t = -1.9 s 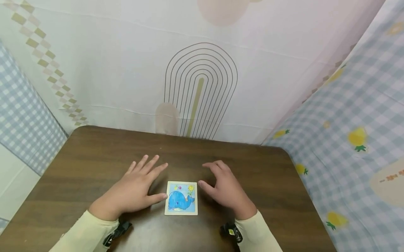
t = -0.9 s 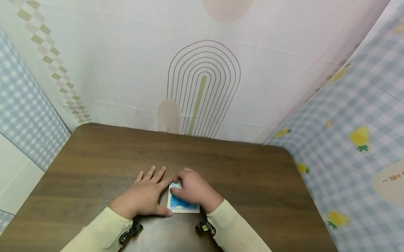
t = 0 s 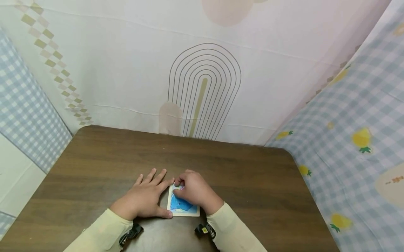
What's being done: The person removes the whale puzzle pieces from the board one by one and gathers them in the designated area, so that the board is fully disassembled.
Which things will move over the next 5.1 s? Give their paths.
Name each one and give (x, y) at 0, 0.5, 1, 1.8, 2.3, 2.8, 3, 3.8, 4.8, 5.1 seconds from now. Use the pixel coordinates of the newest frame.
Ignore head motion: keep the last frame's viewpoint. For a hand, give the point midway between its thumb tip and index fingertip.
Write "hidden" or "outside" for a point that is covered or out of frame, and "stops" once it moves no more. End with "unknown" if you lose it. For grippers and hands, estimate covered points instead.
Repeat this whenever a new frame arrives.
pale blue corner puzzle piece: (176, 188) (176, 188) (176, 189) (175, 188) (175, 188) (176, 188) (174, 188) (187, 177) (215, 158) (214, 159)
right hand: (177, 189) (176, 190) (175, 191) (177, 190) (176, 190) (175, 189) (175, 188) (191, 175) (219, 155) (218, 157)

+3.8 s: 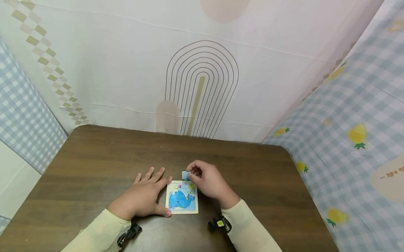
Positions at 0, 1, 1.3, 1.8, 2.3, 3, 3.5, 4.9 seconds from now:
pale blue corner puzzle piece: (185, 176) (213, 156) stops
right hand: (189, 173) (217, 153) (216, 155) (216, 155) (216, 154) (197, 160) (185, 181) (179, 185)

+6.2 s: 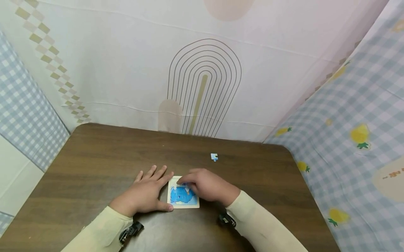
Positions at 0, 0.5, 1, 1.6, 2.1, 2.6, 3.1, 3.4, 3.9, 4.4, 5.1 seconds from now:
puzzle piece with purple ball: (185, 184) (198, 170) (221, 154) (225, 155) stops
right hand: (184, 184) (201, 170) (224, 152) (229, 151) (230, 153) (229, 154) (229, 154) (231, 152) (216, 157) (196, 178) (191, 184)

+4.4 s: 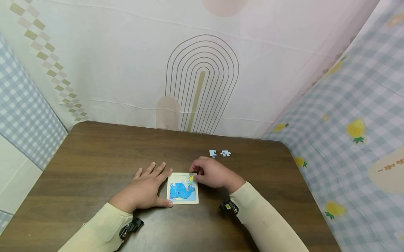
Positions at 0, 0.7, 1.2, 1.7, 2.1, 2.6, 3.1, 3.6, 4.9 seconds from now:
puzzle piece with yellow sun: (191, 179) (191, 178) (191, 178) (192, 179) (192, 179) (191, 176) (210, 158) (229, 149) (236, 152)
right hand: (195, 175) (190, 181) (191, 182) (191, 181) (190, 181) (194, 175) (212, 155) (231, 146) (239, 150)

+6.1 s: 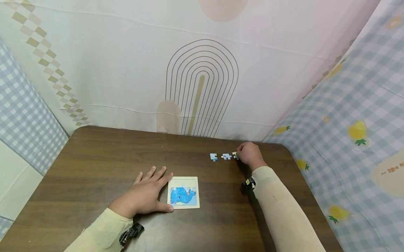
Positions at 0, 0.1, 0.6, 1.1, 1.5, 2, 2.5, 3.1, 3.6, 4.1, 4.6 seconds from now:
right hand: (241, 154) (241, 154) (243, 154) (237, 150) (204, 165) (181, 185) (176, 189) (175, 191) (176, 190) (176, 191) (177, 196)

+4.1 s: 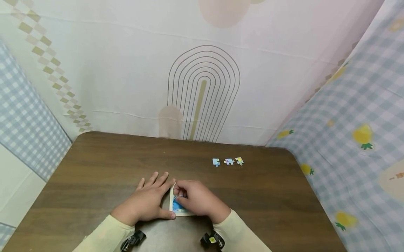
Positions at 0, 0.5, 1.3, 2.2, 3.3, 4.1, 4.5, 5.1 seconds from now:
blue whale-head puzzle piece: (177, 197) (177, 202) (178, 193) (215, 164) (249, 158) (233, 163) (222, 169) (218, 170)
right hand: (178, 197) (179, 202) (180, 189) (219, 163) (252, 155) (238, 159) (226, 166) (222, 168)

